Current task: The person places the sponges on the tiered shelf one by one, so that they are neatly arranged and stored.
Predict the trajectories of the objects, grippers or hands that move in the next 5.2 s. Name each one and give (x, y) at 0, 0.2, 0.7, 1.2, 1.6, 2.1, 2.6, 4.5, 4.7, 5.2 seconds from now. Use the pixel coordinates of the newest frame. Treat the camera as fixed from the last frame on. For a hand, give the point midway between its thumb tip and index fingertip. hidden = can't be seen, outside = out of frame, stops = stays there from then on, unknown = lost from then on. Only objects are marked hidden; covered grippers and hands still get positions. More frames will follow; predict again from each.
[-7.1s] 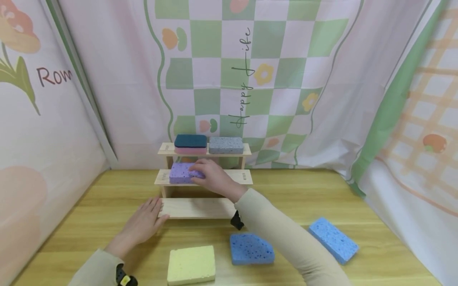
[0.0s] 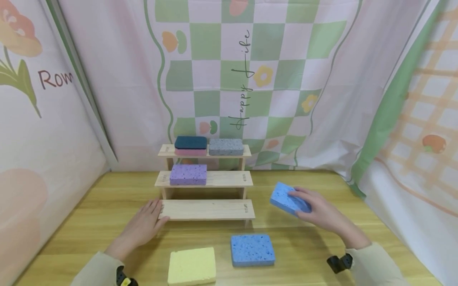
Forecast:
blue sponge: (291, 200) (288, 199) (278, 193) (265, 181) (254, 176) (238, 174) (230, 176) (227, 175) stops
right hand: (301, 203) (298, 201) (288, 194) (275, 183) (265, 178) (249, 177) (240, 178) (237, 177) (239, 177) (247, 180)

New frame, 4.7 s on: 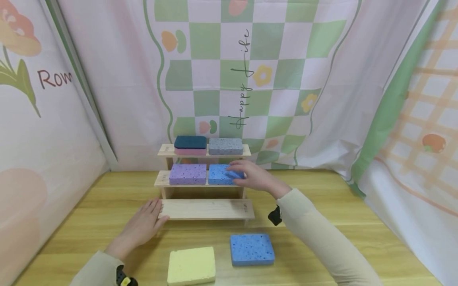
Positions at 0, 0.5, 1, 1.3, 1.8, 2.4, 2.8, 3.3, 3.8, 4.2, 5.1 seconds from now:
right hand: (239, 176) (247, 179) (257, 192) (263, 204) (265, 222) (265, 242) (265, 251) (268, 256) (268, 255) stops

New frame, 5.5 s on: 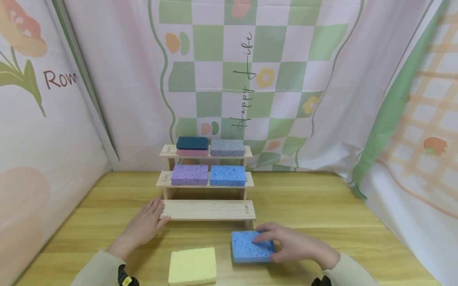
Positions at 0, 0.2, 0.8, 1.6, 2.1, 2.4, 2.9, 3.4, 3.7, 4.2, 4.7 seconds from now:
blue sponge: (253, 247) (252, 243) (243, 231) (216, 217) (201, 212) (195, 211) (191, 210) (189, 209) stops
right hand: (271, 250) (269, 247) (261, 234) (233, 221) (218, 214) (211, 214) (207, 213) stops

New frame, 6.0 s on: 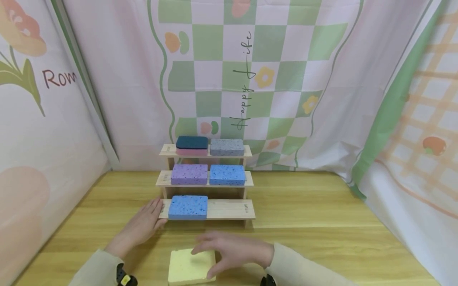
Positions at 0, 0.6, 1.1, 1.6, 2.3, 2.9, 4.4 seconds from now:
yellow sponge: (192, 266) (192, 266) (192, 266) (194, 264) (201, 249) (209, 230) (231, 209)
right hand: (209, 266) (212, 274) (212, 274) (214, 269) (222, 253) (230, 235) (249, 214)

